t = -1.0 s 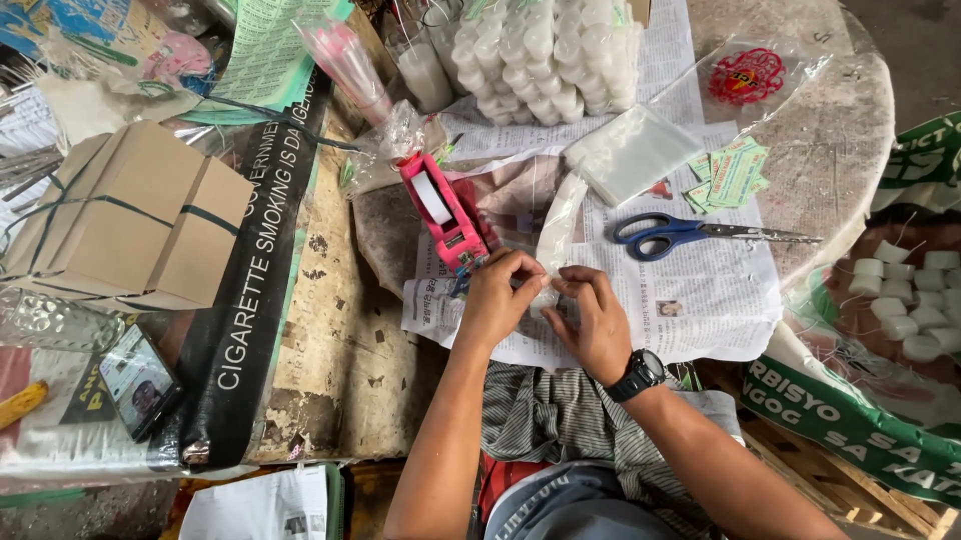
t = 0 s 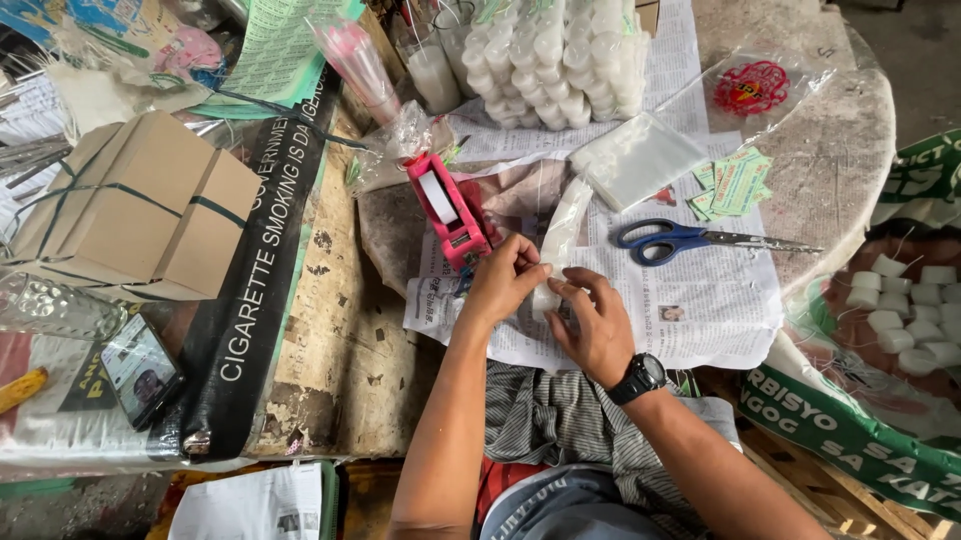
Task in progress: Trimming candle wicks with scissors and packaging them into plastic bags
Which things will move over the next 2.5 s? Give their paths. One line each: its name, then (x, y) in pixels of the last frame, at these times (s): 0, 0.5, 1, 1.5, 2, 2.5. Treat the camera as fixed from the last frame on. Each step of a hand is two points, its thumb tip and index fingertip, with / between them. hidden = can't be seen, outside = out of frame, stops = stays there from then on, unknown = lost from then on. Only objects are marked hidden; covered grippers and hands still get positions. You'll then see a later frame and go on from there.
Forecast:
clear plastic pack of white candles with green label: (560, 243) (552, 245) (567, 264) (547, 272) (551, 264) (557, 259)
left hand: (546, 272)/(537, 262) (531, 302)/(536, 274) (558, 343)/(539, 294) (554, 348)/(539, 319) (547, 328)/(553, 301) (565, 319)/(562, 311)
right hand: (547, 307)/(553, 282) (544, 309)/(548, 273) (583, 322)/(597, 286) (582, 318)/(588, 270) (576, 340)/(580, 286) (573, 335)/(566, 306)

